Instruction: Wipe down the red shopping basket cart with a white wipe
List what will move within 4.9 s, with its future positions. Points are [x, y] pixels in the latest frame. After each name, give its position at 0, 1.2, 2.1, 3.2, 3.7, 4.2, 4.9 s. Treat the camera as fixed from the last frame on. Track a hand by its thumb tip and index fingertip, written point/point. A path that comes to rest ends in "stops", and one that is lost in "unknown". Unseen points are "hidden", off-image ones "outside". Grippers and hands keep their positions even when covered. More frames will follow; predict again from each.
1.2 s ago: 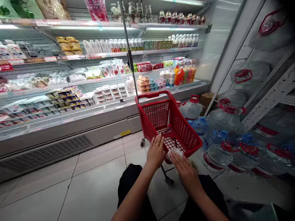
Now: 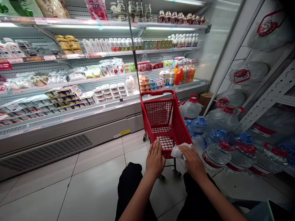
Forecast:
red shopping basket cart: [163, 125] [163, 128] [161, 130] [166, 134] [164, 131] [159, 126] [165, 124]
white wipe: [180, 150] [171, 144] [160, 147] [184, 139] [197, 133] [184, 134] [183, 124]
left hand: [161, 155]/[162, 141] [152, 161]/[154, 149] [144, 157]/[150, 145] [176, 153]/[177, 141] [162, 145]/[168, 136] [178, 142]/[180, 130] [173, 137]/[171, 126]
right hand: [188, 157]/[178, 145] [179, 148]/[168, 139] [170, 151]/[158, 143] [193, 148]/[179, 138] [214, 139]/[197, 130] [190, 145]/[177, 134] [185, 127]/[182, 117]

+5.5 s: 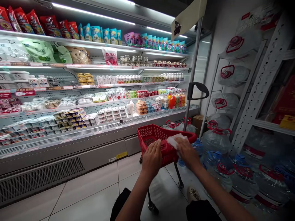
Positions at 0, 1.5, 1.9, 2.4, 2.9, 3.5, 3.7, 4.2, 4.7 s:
red shopping basket cart: [161, 142] [155, 141] [155, 143] [155, 144] [152, 142] [152, 141] [153, 141] [152, 145] [155, 147]
white wipe: [175, 141] [177, 139] [185, 136] [180, 137] [173, 140] [163, 144] [161, 153] [164, 154] [149, 151]
left hand: [159, 151]/[163, 139] [150, 147]/[153, 138] [149, 149]/[151, 141] [140, 145]/[144, 140] [166, 151]/[167, 142] [159, 149]/[159, 149] [156, 149]/[157, 150] [149, 152]/[150, 156] [142, 153]/[147, 150]
right hand: [178, 146]/[173, 137] [179, 142]/[175, 138] [186, 139]/[181, 137] [178, 137]/[177, 135] unknown

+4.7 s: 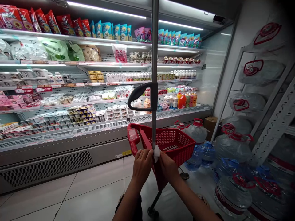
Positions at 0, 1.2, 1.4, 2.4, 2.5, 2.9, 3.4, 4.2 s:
red shopping basket cart: [164, 149] [164, 156] [164, 156] [164, 153] [163, 153] [163, 153] [165, 155] [167, 160]
white wipe: [157, 153] [164, 152] [169, 140] [154, 152] [157, 152] [150, 153] [149, 152] [162, 159]
left hand: [150, 155]/[155, 152] [143, 157]/[150, 152] [143, 157]/[149, 152] [142, 158]/[149, 150] [142, 161]/[149, 151] [143, 164]/[149, 151] [140, 165]/[147, 152] [140, 164]/[148, 152]
right hand: [161, 158]/[155, 149] [167, 150]/[166, 152] [171, 142]/[171, 142] [160, 162]/[152, 153] [165, 162]/[157, 153] [158, 164]/[150, 153] [154, 165]/[147, 153] [169, 174]/[161, 162]

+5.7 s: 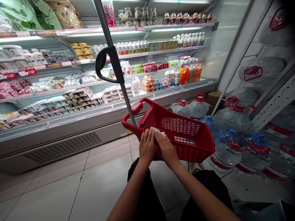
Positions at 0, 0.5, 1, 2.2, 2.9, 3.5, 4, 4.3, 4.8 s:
red shopping basket cart: [170, 132] [170, 132] [169, 132] [169, 131] [165, 129] [164, 128] [165, 127] [165, 125] [164, 122]
white wipe: [159, 133] [166, 136] [173, 138] [175, 137] [184, 139] [182, 138] [197, 143] [186, 146] [176, 144]
left hand: [152, 142]/[155, 130] [157, 144]/[161, 132] [161, 145]/[165, 133] [165, 146]/[170, 134] [169, 147]/[176, 136] [168, 148]/[176, 137] [168, 146]/[175, 134] [172, 151]/[177, 137] [169, 156]/[172, 141]
right hand: [163, 145]/[157, 135] [171, 149]/[164, 137] [178, 152]/[171, 140] [179, 151]/[173, 139] [191, 155]/[183, 142] [189, 154]/[182, 141] [202, 155]/[195, 141] [192, 160]/[183, 147] [182, 158]/[174, 146]

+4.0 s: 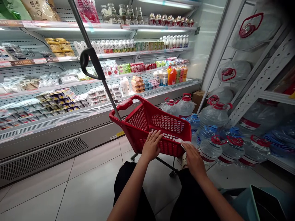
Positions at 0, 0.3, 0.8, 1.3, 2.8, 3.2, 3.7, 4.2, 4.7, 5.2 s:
white wipe: [183, 142] [173, 146] [164, 145] [164, 143] [157, 146] [165, 146] [156, 150] [150, 153] [149, 144] [151, 138]
left hand: [157, 147]/[163, 135] [160, 152]/[164, 138] [157, 158]/[160, 142] [159, 158]/[161, 143] [153, 160]/[152, 143] [148, 158]/[151, 143] [150, 159]/[152, 144] [147, 155]/[145, 143] [149, 155]/[143, 143] [146, 155]/[138, 143]
right hand: [188, 154]/[182, 141] [179, 159]/[170, 148] [170, 158]/[161, 148] [171, 155]/[163, 144] [162, 156]/[153, 149] [172, 154]/[161, 149] [163, 159]/[153, 154] [154, 161]/[145, 158] [156, 151]/[146, 147] [157, 146]/[147, 141]

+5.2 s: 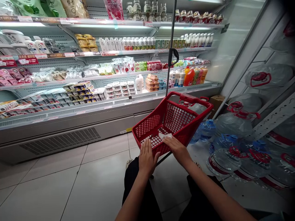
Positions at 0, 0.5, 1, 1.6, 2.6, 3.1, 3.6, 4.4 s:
red shopping basket cart: [168, 125] [170, 128] [172, 131] [173, 132] [171, 131] [170, 130] [170, 131] [172, 133]
white wipe: [165, 136] [182, 130] [183, 133] [202, 130] [211, 125] [196, 126] [194, 128] [183, 135]
left hand: [159, 152]/[152, 140] [158, 154]/[152, 140] [157, 153]/[156, 140] [175, 151]/[173, 138] [187, 148]/[185, 134] [177, 151]/[178, 138] [177, 150]/[178, 137] [166, 155]/[166, 143]
right hand: [171, 145]/[162, 139] [189, 141]/[179, 133] [191, 145]/[180, 136] [208, 144]/[196, 133] [216, 139]/[204, 128] [202, 138]/[191, 129] [200, 140]/[189, 130] [192, 149]/[180, 138]

